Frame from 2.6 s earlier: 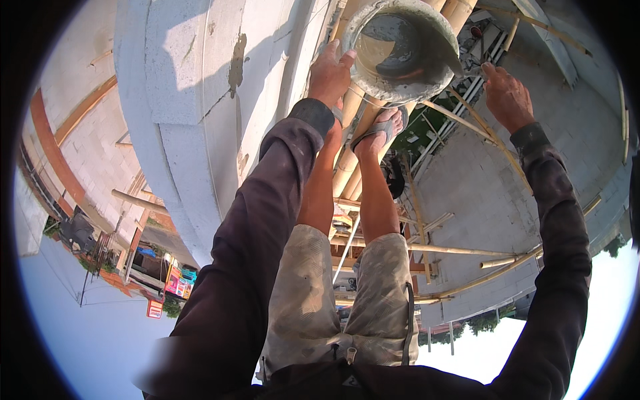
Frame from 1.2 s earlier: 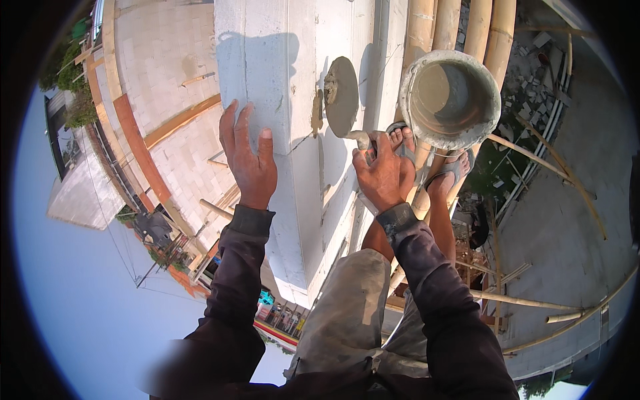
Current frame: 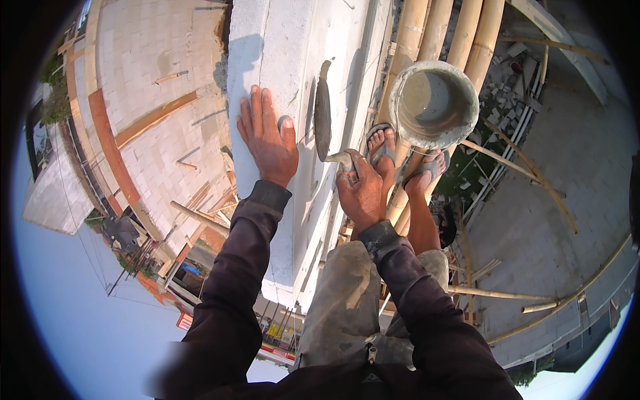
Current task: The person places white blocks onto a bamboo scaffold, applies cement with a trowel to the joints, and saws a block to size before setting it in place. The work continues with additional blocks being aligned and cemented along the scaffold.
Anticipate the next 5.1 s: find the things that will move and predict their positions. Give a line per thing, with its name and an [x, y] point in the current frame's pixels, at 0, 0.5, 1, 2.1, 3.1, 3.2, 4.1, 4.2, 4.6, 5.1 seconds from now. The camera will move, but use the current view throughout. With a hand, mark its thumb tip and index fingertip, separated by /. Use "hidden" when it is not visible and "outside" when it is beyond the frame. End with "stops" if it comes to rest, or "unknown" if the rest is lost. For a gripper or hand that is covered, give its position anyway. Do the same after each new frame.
metal cement trowel: [324, 128] [336, 92] [323, 91] [315, 135] [323, 143] [331, 153] [428, 137] [457, 122] [455, 94] [451, 111]
cement bucket: [434, 105] [434, 105] [434, 105] [434, 105] [434, 105] [434, 105] [434, 105] [434, 105] [435, 105] [447, 104]
left hand: [286, 118]/[266, 91] [289, 119]/[268, 90] [289, 120]/[270, 92] [286, 120]/[266, 91] [284, 119]/[263, 91] [284, 119]/[263, 91] [352, 142]/[348, 123] [382, 122]/[377, 106] [391, 80]/[382, 66] [440, 65]/[439, 63]
right hand: [342, 169]/[351, 146] [354, 137]/[362, 116] [347, 136]/[356, 113] [340, 180]/[343, 156] [350, 181]/[350, 160] [353, 187]/[354, 166] [450, 175]/[455, 162] [482, 154]/[484, 137] [490, 98]/[482, 86] [503, 82]/[497, 74]

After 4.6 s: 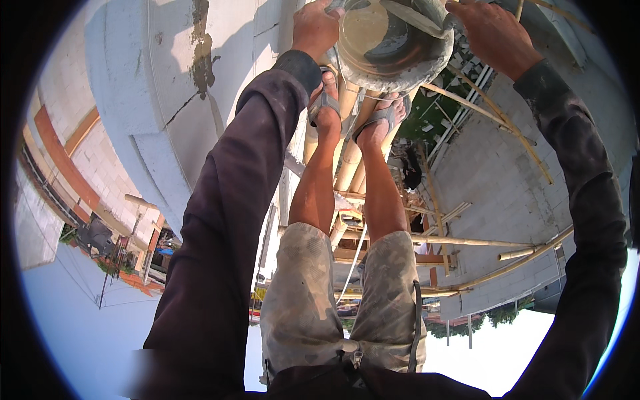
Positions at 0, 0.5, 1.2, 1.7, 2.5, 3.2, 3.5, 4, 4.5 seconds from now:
metal cement trowel: [418, 20] [412, 44] [405, 69] [361, 49] [360, 61] [361, 44] [321, 65] [242, 35] outside
cement bucket: [390, 38] [407, 37] [418, 42] [388, 38] [380, 43] [382, 36] stops
left hand: [326, 11]/outside outside [398, 9]/[396, 2] [335, 21]/[326, 2] [325, 38]/[313, 32] [329, 83]/[322, 75] [191, 148]/[176, 124] [157, 129]/[131, 98] [163, 129]/[137, 96]
right hand: [471, 28]/[459, 12] [487, 12]/[477, 2] [434, 100]/[432, 88] [366, 91]/[360, 86] [379, 92]/[381, 89] [360, 85]/[357, 79] [339, 121]/[339, 103] [259, 102]/[269, 78] [241, 40]/[255, 19]

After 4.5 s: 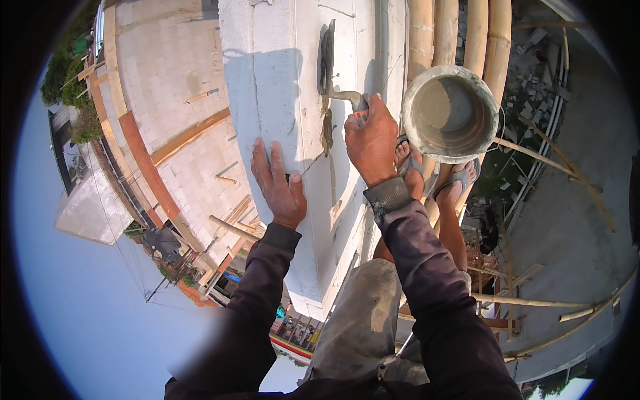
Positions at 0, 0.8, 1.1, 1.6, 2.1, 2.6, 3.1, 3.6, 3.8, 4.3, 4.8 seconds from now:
metal cement trowel: [329, 70] [325, 60] [340, 37] [322, 65] [456, 131] [462, 113] [469, 124] [452, 91] [452, 91] [447, 112] [476, 123]
cement bucket: [450, 114] [450, 114] [450, 114] [450, 114] [450, 114] [450, 112] [460, 113] [457, 112] [458, 113] [465, 121] [463, 109]
small gray pad: [288, 178] [293, 180] [293, 178] [296, 178] [290, 179] hidden hidden hidden hidden hidden [390, 127]
left hand: [296, 172]/[274, 143] [300, 172]/[279, 142] [300, 172]/[281, 142] [303, 170]/[283, 141] [295, 171]/[275, 144] [411, 123]/[402, 111] [422, 124]/[414, 106] [421, 114]/[415, 94] [421, 114]/[415, 93] [424, 127]/[418, 105] [396, 137]/[391, 110]
right hand: [354, 118]/[362, 103] [363, 109]/[370, 96] [367, 90]/[377, 79] [360, 118]/[368, 104] [474, 165]/[480, 160] [479, 124]/[480, 122] [489, 149]/[492, 144] [474, 95]/[470, 88] [474, 101]/[468, 94] [467, 129]/[465, 119] [489, 147]/[487, 131]

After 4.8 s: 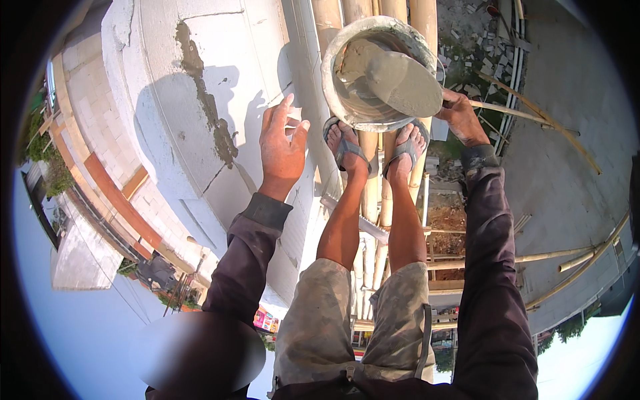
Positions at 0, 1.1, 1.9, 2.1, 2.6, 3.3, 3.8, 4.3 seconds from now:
metal cement trowel: [406, 86] [293, 27] [202, 36] [215, 4] [246, 20] [254, 60] [235, 101] [244, 36]
small gray pad: [293, 117] [201, 203] [214, 198] [212, 198] [210, 200] stops
left hand: [302, 127]/[291, 99] [206, 198]/[181, 182] [217, 192]/[194, 175] [216, 194]/[192, 177] [215, 196]/[190, 178] stops
right hand: [427, 109]/[423, 91] [339, 68]/[334, 54] [252, 53]/[248, 42] [250, 29]/[247, 13] [265, 52]/[271, 31] [281, 98]/[277, 79] [262, 144]/[261, 121] [274, 75]/[279, 53]

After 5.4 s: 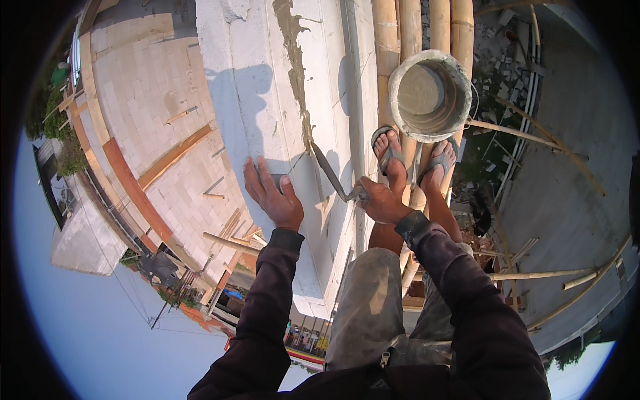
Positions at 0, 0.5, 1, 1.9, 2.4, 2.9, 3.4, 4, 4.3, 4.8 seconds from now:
metal cement trowel: [331, 175] [305, 19] [328, 161] [321, 156] [324, 159] [298, 42] [323, 186] outside [454, 66] [476, 144]
small gray pad: [277, 181] [274, 184] [273, 185] [272, 183] [278, 180] [283, 178] [289, 177] [297, 173] [359, 208] hidden
left hand: [282, 177]/[259, 158] [281, 179]/[256, 163] [278, 180]/[253, 163] [278, 178]/[253, 161] [283, 176]/[259, 158] [291, 174]/[266, 155] [293, 173]/[269, 153] [298, 172]/[278, 151] [358, 202]/[348, 184] [411, 120]/[405, 115]
right hand: [359, 197]/[358, 183] [329, 37]/[325, 28] [355, 153]/[348, 147] [347, 169]/[342, 162] [329, 192]/[329, 189] [323, 75]/[329, 73] [336, 215]/[341, 212] outside [456, 84]/[458, 83] [476, 168]/[478, 166]

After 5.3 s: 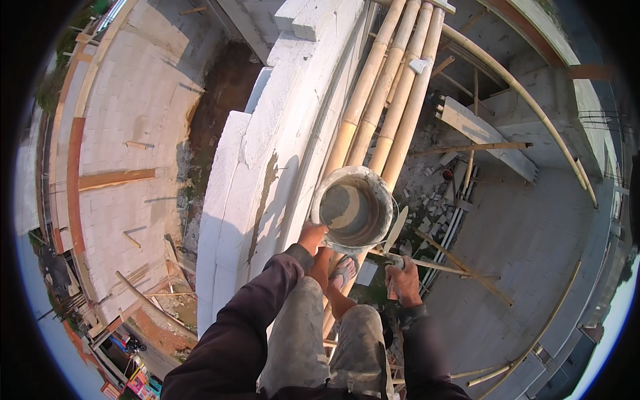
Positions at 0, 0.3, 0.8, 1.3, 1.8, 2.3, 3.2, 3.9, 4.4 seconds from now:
metal cement trowel: [394, 238] [411, 173] [423, 104] [406, 104] [396, 88] [400, 93] stops
cement bucket: [352, 209] [378, 157] [407, 105] [395, 81] [387, 81] stops
long white block: [325, 14] [325, 14] [325, 14] [325, 14] [325, 14] [325, 14] [337, 7] [336, 3] [281, 3]
left hand: [326, 228]/[327, 224] [347, 181]/[342, 167] [388, 126]/[384, 126] [379, 96]/[367, 91] [328, 39]/[317, 32] [321, 37]/[293, 23] [324, 51]/[290, 43] [312, 43]/[277, 30] [264, 42]/[238, 29]
right hand: [390, 267]/[392, 267] [411, 200]/[414, 202] [428, 115]/[431, 123] [413, 112]/[418, 116] [391, 71]/[391, 73] outside/[348, 2] [337, 23]/[339, 28] outside outside/[282, 3]

